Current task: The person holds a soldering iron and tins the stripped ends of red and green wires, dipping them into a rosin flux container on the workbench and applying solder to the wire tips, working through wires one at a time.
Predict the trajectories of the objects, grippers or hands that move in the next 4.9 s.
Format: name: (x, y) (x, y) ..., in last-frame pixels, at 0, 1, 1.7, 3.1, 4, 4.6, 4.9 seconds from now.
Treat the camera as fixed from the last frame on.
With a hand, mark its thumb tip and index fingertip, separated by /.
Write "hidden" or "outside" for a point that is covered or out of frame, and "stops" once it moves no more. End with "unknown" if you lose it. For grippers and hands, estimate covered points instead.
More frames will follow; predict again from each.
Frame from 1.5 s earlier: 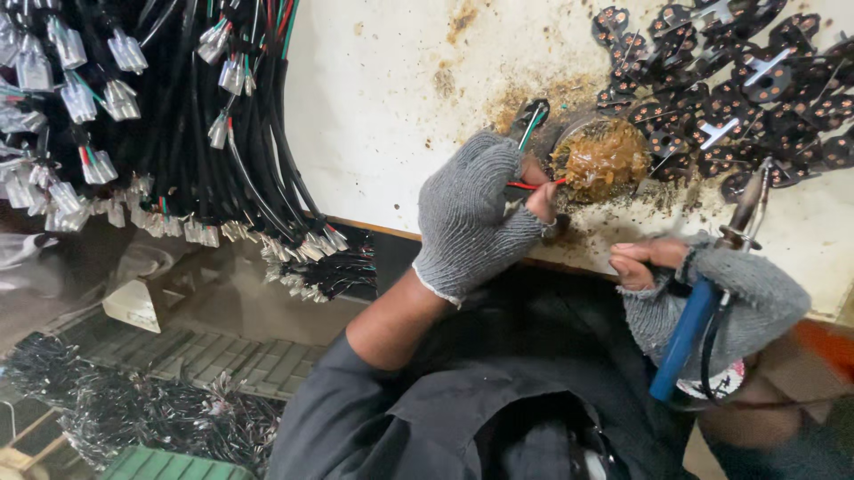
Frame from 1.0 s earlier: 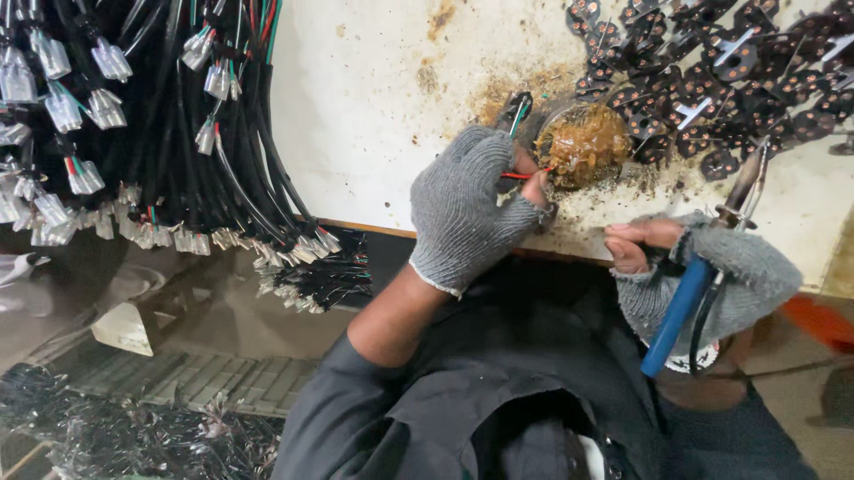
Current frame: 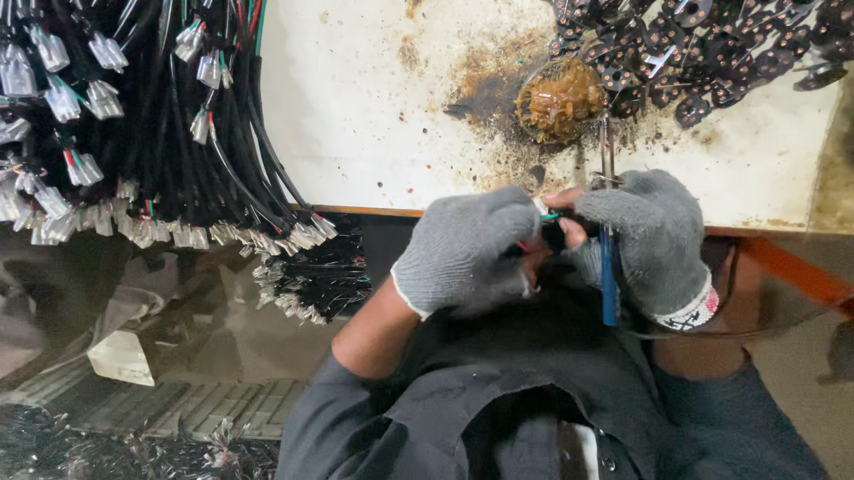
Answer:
blue-handled soldering iron: (608, 233) (613, 217) (635, 268) (621, 276) (608, 278) (837, 153) (783, 157)
black cable with round socket attached: (523, 240) (537, 207) (533, 198) (536, 193) (537, 200) (529, 202) (529, 202)
left hand: (525, 272)/(521, 238) (542, 214)/(531, 189) (541, 205)/(531, 187) (549, 206)/(541, 180) (545, 209)/(536, 183) (543, 193)/(534, 189) (539, 189)/(537, 178)
right hand: (560, 231)/(564, 210) (564, 208)/(564, 183) (589, 255)/(608, 239) (594, 276)/(598, 250) (585, 265)/(591, 247) (731, 146)/(755, 140) (684, 135)/(704, 129)

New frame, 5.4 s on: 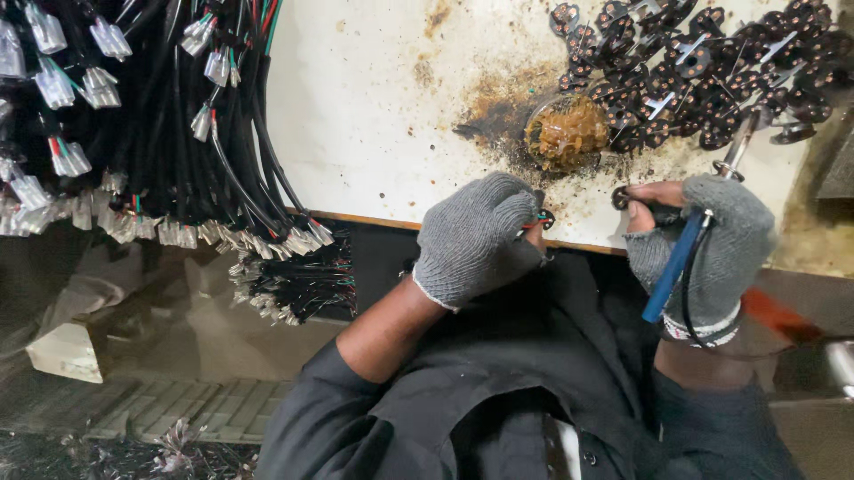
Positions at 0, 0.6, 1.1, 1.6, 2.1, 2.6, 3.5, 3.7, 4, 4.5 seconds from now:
blue-handled soldering iron: (701, 217) (637, 249) (620, 234) (636, 264) (635, 253) (606, 234) (598, 244) (597, 242) (596, 245) (667, 275)
black cable with round socket attached: (523, 231) (522, 232) (521, 230) (512, 231) (508, 252) hidden hidden hidden hidden hidden
black cable with red and green wires: hidden hidden hidden hidden hidden hidden (304, 144) (365, 168) (411, 140) (513, 261)
round black socket with copper contacts: (623, 199) (613, 201) (581, 184) (565, 215) (554, 208) stops
left hand: (536, 223)/(530, 218) (535, 220)/(532, 216) (532, 223)/(527, 214) (533, 231)/(521, 218) (485, 281)/(482, 237) (584, 194)/(643, 131) (335, 180)/(301, 147) (363, 204)/(321, 149) (420, 153)/(404, 126) (515, 275)/(508, 261)
right hand: (629, 198)/(689, 186) (601, 240)/(592, 234) (596, 213)/(613, 213) (571, 246)/(569, 215) (563, 225)/(577, 188) (584, 212)/(591, 197) (562, 221)/(568, 215) (554, 215)/(560, 208) (553, 224)/(561, 215) (579, 270)/(588, 251)

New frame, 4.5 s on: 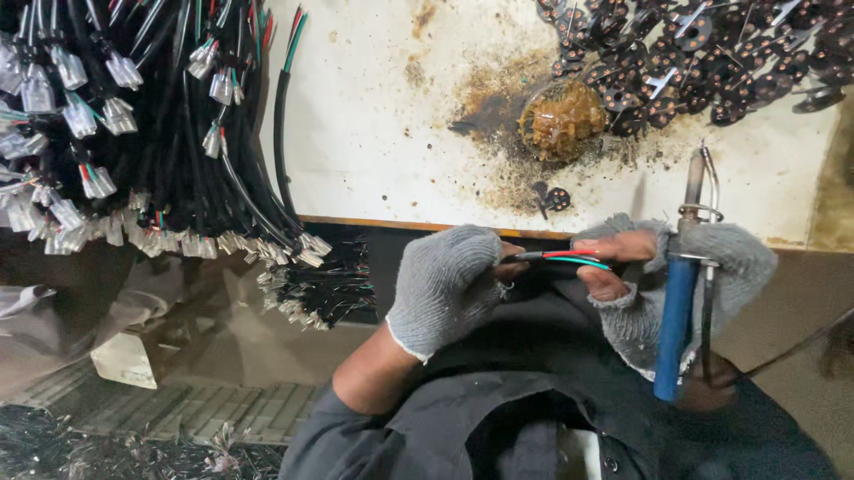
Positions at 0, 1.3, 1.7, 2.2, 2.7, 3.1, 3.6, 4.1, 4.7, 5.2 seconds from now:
blue-handled soldering iron: (683, 264) (665, 246) (675, 244) (647, 226) (642, 225) (604, 235) (634, 262) (632, 301) (621, 297) (603, 296)
black cable with red and green wires: (518, 257) (529, 252) (531, 257) (471, 172) (482, 166) (484, 215) (523, 231) (531, 240) (534, 238) (490, 235)
round black socket with copper contacts: (556, 200) (556, 200) (556, 200) (556, 200) (556, 200) (555, 205) (560, 206) (560, 208) (559, 206) (527, 215)
left hand: (519, 272)/(512, 258) (547, 270)/(549, 250) (559, 262)/(553, 251) (515, 168)/(496, 168) (528, 163)/(505, 165) (524, 205)/(507, 206) (538, 242)/(542, 222) (538, 247)/(535, 227) (544, 249)/(536, 226) (519, 224)/(502, 227)
right hand: (588, 264)/(597, 243) (574, 249)/(625, 214) (578, 255)/(587, 245) (593, 205)/(626, 203) (582, 207)/(609, 195) (566, 224)/(562, 205) (590, 291)/(614, 234) (605, 293)/(604, 272) (595, 297)/(585, 264) (566, 279)/(574, 251)

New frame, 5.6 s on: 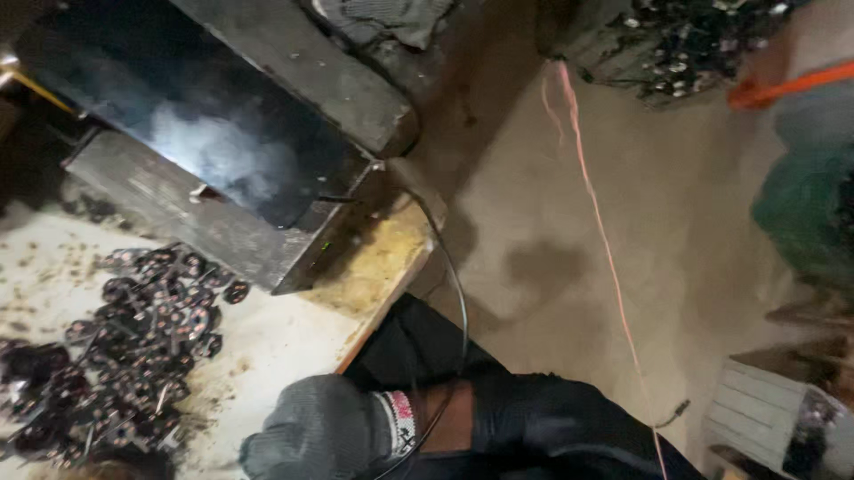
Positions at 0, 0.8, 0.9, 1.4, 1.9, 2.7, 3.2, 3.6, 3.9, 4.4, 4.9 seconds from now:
blue-handled soldering iron: (322, 475) (334, 444) (335, 440) (328, 448) (337, 454) (253, 421) (245, 440) (321, 394) (328, 393) (306, 395) (322, 392)
round black socket with copper contacts: outside outside outside (213, 476) (210, 477) (218, 469) outside outside (196, 472) outside outside
right hand: outside/(262, 468) (314, 462)/(310, 444) (322, 459)/(318, 441) (317, 473)/(306, 445) (324, 455)/(308, 440) (229, 470)/(224, 433) (223, 464)/(212, 429) (301, 435)/(307, 411) (301, 416)/(300, 402) (283, 442)/(274, 420) (280, 418)/(266, 404)

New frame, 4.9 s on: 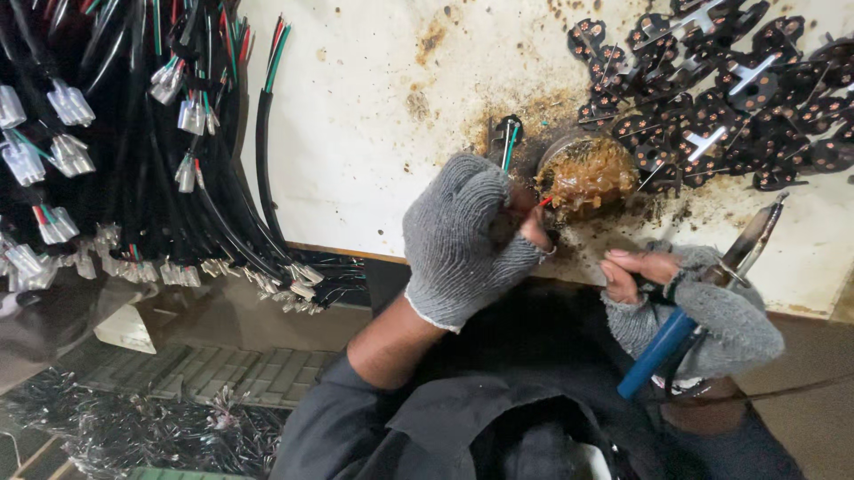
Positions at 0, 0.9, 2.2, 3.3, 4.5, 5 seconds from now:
blue-handled soldering iron: (691, 311) (695, 343) (626, 303) (622, 344) (618, 346) (638, 349)
black cable with red and green wires: (511, 207) (548, 329) (541, 265) (549, 261) stops
round black socket with copper contacts: (510, 129) (598, 292) (557, 247) (561, 248) stops
left hand: (546, 216)/(520, 208) (568, 373)/(555, 349) (549, 270)/(545, 252) (556, 286)/(539, 259) (560, 276)/(546, 256) (555, 275)/(546, 252)
right hand: (611, 269)/(622, 249) (586, 308)/(606, 274) (579, 270)/(587, 258) (594, 331)/(601, 320) (595, 330)/(597, 319) (605, 334)/(616, 317)

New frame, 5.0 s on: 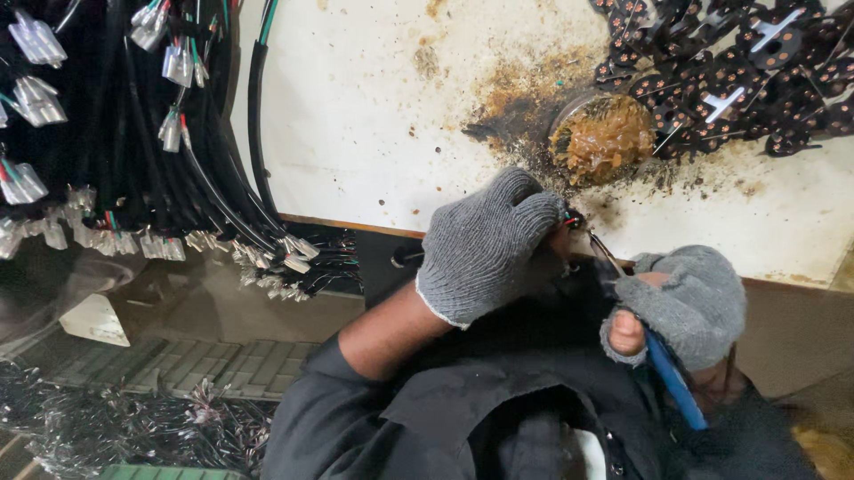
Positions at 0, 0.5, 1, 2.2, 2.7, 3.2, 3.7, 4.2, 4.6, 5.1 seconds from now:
blue-handled soldering iron: (640, 320) (632, 316) (746, 296) (645, 271) (653, 278) (694, 302) (640, 272) (645, 266) stops
black cable with red and green wires: (558, 233) (558, 233) (557, 230) (553, 230) (558, 229) (555, 226) (501, 242) hidden hidden hidden
black cable with red and green wires: (254, 131) (254, 131) (254, 131) (254, 131) (254, 131) (254, 131) (254, 131) (254, 131) (254, 131) (227, 133)
round black socket with copper contacts: hidden hidden hidden (618, 207) (611, 205) (599, 210) stops
left hand: (560, 246)/(552, 221) (563, 243)/(555, 215) (558, 236)/(548, 223) (559, 241)/(548, 223) (557, 245)/(550, 221) (556, 244)/(548, 219) (487, 268)/(493, 236) (660, 280)/(749, 258) (428, 224)/(432, 207) (233, 145)/(223, 143)
right hand: (607, 306)/(618, 289) (602, 303)/(615, 295) (699, 297)/(711, 264) (619, 251)/(607, 248) (619, 230)/(624, 223) (614, 246)/(624, 215) (591, 243)/(597, 229) (622, 214)/(627, 210) (604, 220)/(619, 200) (584, 224)/(600, 211)

